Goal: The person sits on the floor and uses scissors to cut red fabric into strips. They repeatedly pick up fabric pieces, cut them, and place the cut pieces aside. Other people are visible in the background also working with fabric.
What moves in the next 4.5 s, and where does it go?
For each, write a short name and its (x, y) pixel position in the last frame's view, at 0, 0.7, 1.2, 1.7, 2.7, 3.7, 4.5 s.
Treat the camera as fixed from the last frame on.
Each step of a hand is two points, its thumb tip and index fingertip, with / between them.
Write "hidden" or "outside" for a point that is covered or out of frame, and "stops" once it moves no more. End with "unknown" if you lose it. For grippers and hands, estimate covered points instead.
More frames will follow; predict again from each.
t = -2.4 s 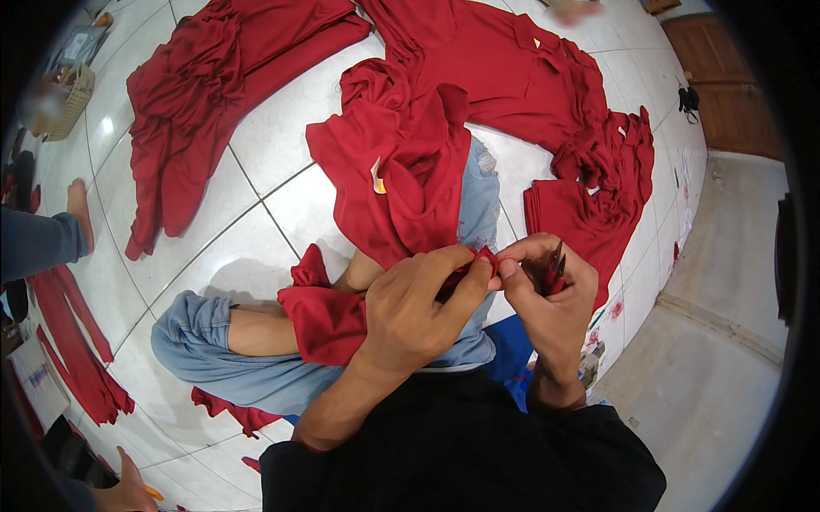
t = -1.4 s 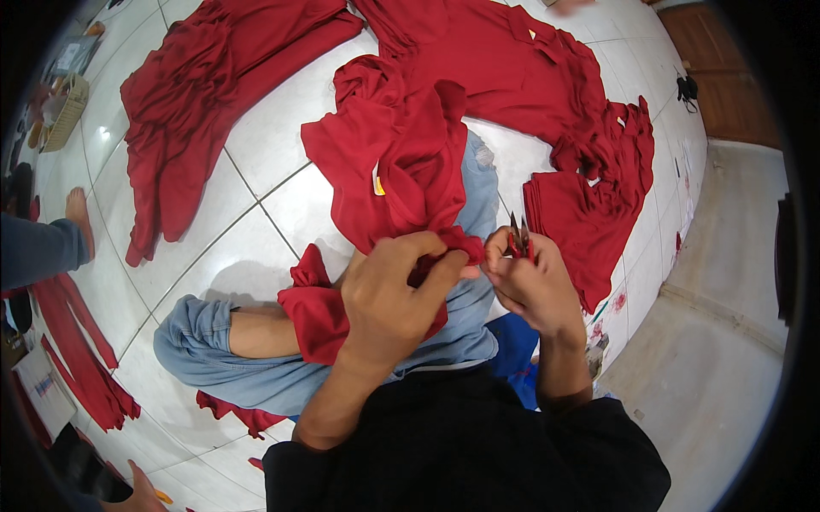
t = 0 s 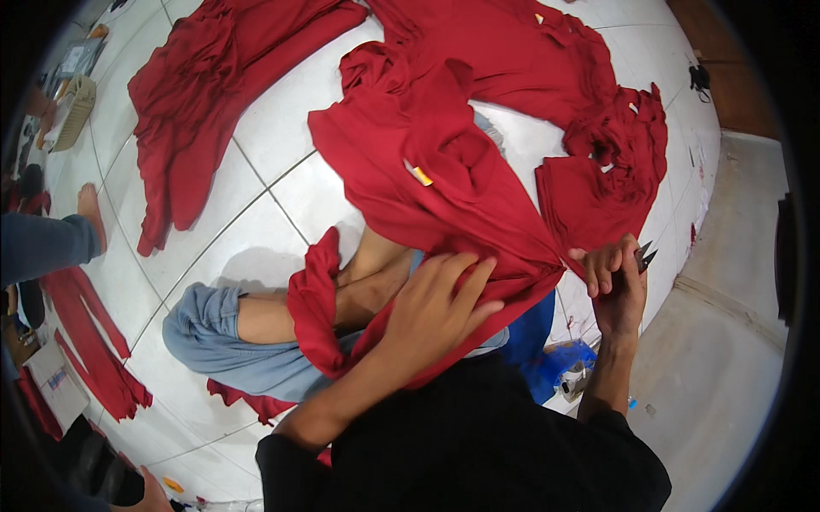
red-handled thread snips: (639, 260) (689, 327) (672, 267) (618, 164) hidden (483, 234) (478, 235)
red shirt with label: (429, 173) (424, 185) (433, 179) (465, 160) (430, 150) (401, 140) (406, 139)
red fabric sleeve piece: (323, 323) (326, 321) (371, 330) (401, 340) (414, 334) (336, 317) (331, 313)
left hand: (477, 302)/(472, 277) (454, 280)/(449, 257) (472, 330)/(477, 313) (464, 393)/(475, 375) (449, 247)/(448, 251) (444, 250)/(441, 225) (443, 252)/(444, 231)
right hand: (630, 243)/(619, 268) (703, 310)/(698, 324) (634, 400)/(634, 402) (585, 152)/(581, 163) (478, 254)/(478, 235) (475, 233)/(476, 216) (473, 235)/(474, 222)

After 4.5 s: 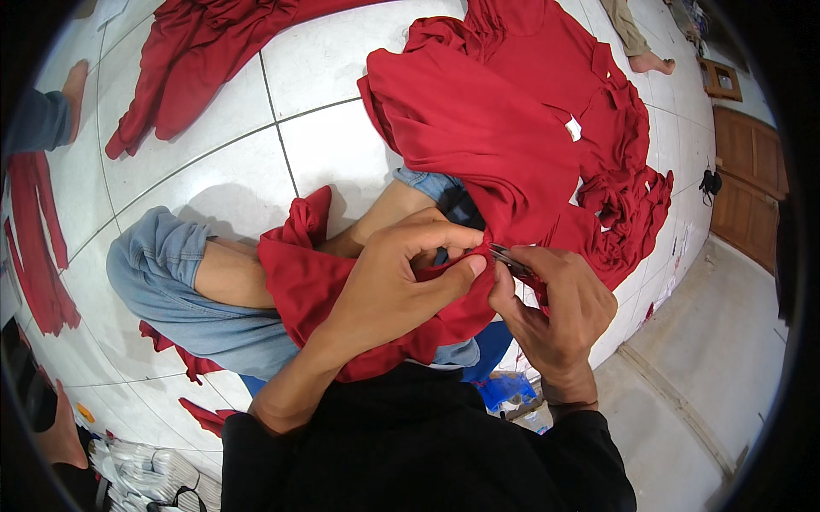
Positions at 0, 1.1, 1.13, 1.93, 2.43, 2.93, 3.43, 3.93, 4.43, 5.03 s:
left hand: (468, 266)/(475, 244) (468, 261)/(479, 252) (468, 261)/(479, 252) (470, 260)/(477, 249) (478, 252)/(487, 243) (473, 250)/(485, 241) (478, 254)/(488, 246) (481, 259)/(491, 249) (473, 259)/(483, 248) (474, 259)/(485, 251)

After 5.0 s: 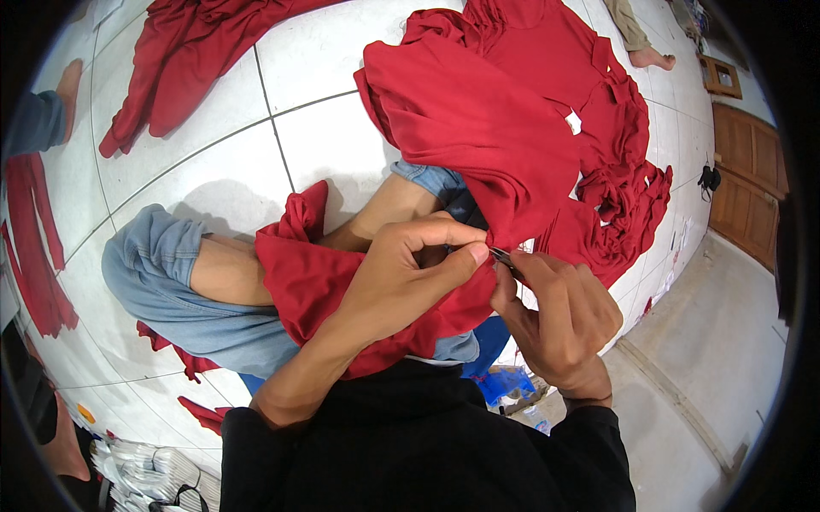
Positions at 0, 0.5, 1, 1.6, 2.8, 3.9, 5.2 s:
red-handled thread snips: (509, 262) (509, 263) (511, 262) (512, 262) (542, 266) (488, 247) (431, 218)
red shirt with label: (473, 128) (473, 129) (473, 127) (473, 128) (472, 126) (447, 98) (447, 98)
red fabric sleeve piece: (318, 288) (318, 289) (317, 289) (317, 289) (319, 290) (381, 321) (127, 431)
left hand: (473, 255)/(484, 246) (472, 257)/(484, 245) (473, 254)/(484, 245) (472, 256)/(483, 246) (474, 253)/(477, 247) (396, 297)/(392, 219) (124, 422)/(125, 420)
right hand: (514, 266)/(525, 252) (512, 266)/(524, 251) (513, 265)/(523, 250) (514, 265)/(525, 249) (500, 259)/(523, 233) (433, 262)/(434, 248) (376, 232)/(365, 190)

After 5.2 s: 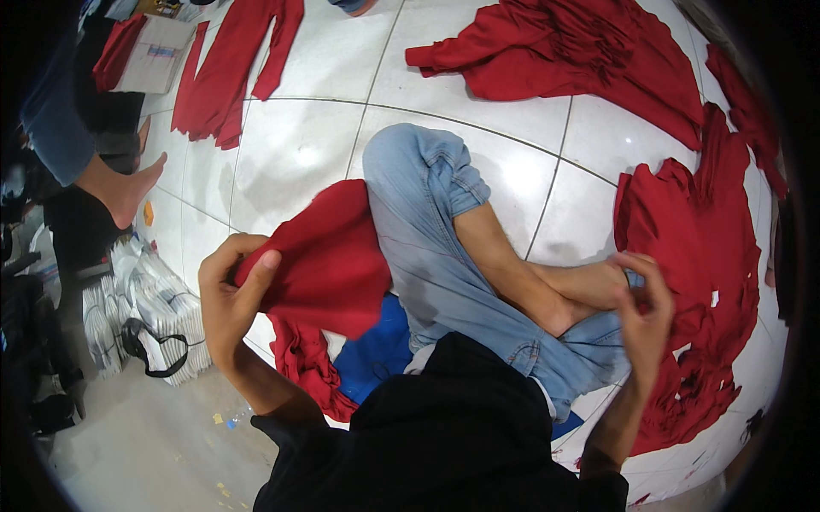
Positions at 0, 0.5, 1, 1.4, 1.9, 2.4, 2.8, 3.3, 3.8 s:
red-handled thread snips: (641, 298) (412, 261) (366, 258) (400, 278) (333, 256) (672, 328) (698, 459) (661, 402) (664, 467)
red shirt with label: (666, 230) (666, 230) (666, 230) (666, 230) (666, 230) (666, 230) (666, 230) (677, 281) (682, 296)
red fabric sleeve piece: (323, 262) (254, 320) (208, 328) (209, 332) (187, 334) (362, 259) stops
left hand: (273, 252)/(268, 251) (123, 361)/(141, 350) (125, 327)/(142, 342) (112, 350)/(123, 340) (100, 358)/(98, 339) (290, 240)/(283, 231) (587, 267)/(617, 249) (637, 283)/(661, 281) (659, 297)/(682, 298)
right hand: (608, 285)/(616, 257) (390, 282)/(388, 237) (336, 292)/(329, 222) (362, 298)/(364, 301) (314, 270)/(311, 203) (648, 320)/(643, 325) (710, 436)/(709, 433) (659, 379)/(677, 373) (671, 444)/(678, 442)

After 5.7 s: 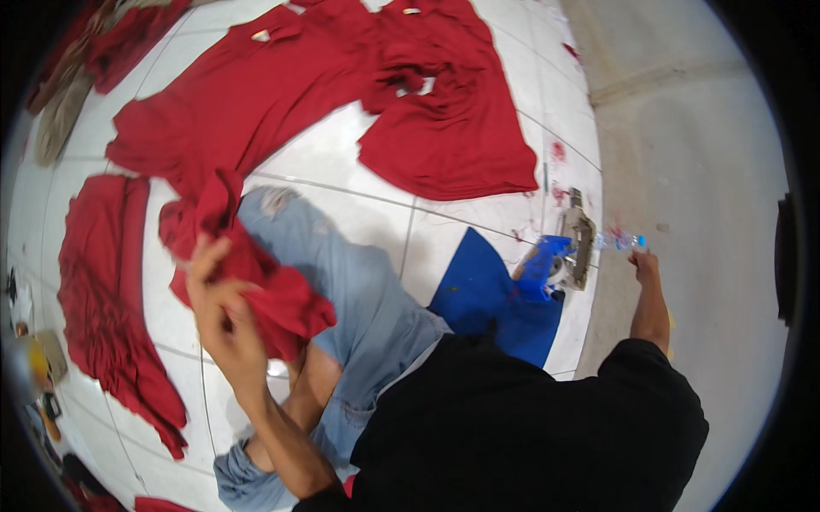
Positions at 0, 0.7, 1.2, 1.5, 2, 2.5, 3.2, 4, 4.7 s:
red-handled thread snips: hidden hidden hidden hidden (311, 217) (378, 166) (276, 33) (278, 238) (335, 234)
red shirt with label: (250, 275) (261, 281) (261, 281) (261, 281) (268, 274) (290, 306) (245, 263) (248, 325) (264, 314)
left hand: (244, 285)/(248, 273) (185, 343)/(163, 327) (173, 340)/(161, 321) (184, 328)/(161, 318) (217, 271)/(194, 258) (373, 442)/(343, 414) (309, 379)/(285, 358) (246, 338)/(230, 341) (319, 310)/(308, 304)
right hand: (632, 249)/(633, 251) (620, 214)/(621, 218) (634, 214)/(634, 222) (526, 154)/(526, 150) (277, 250)/(286, 234) (371, 170)/(357, 153) (256, 56)/(223, 57) (252, 265)/(263, 261) (307, 268)/(302, 248)

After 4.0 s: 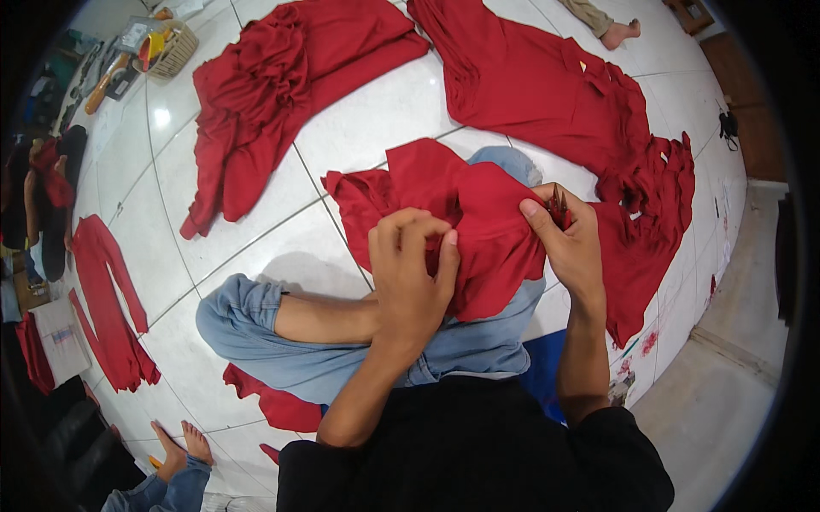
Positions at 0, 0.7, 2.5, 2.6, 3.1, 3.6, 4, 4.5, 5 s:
red-handled thread snips: (559, 209) (594, 248) (556, 248) (556, 252) (538, 262) (545, 270) (541, 269) (562, 263) (508, 253)
red shirt with label: (442, 224) (453, 230) (435, 224) (435, 224) (434, 218) (437, 217) (437, 217) (437, 216) (413, 214)
left hand: (453, 232)/(444, 220) (519, 274)/(515, 263) (499, 260)/(494, 255) (499, 260)/(493, 254) (505, 262)/(496, 252) (511, 269)/(502, 254) (513, 271)/(505, 257) (504, 269)/(497, 256) (454, 253)/(446, 239)
right hand: (524, 200)/(522, 205) (554, 244)/(557, 230) (533, 255)/(551, 239) (538, 258)/(560, 237) (535, 270)/(540, 250) (544, 275)/(550, 259) (547, 275)/(550, 259) (522, 261)/(536, 248) (477, 237)/(494, 241)

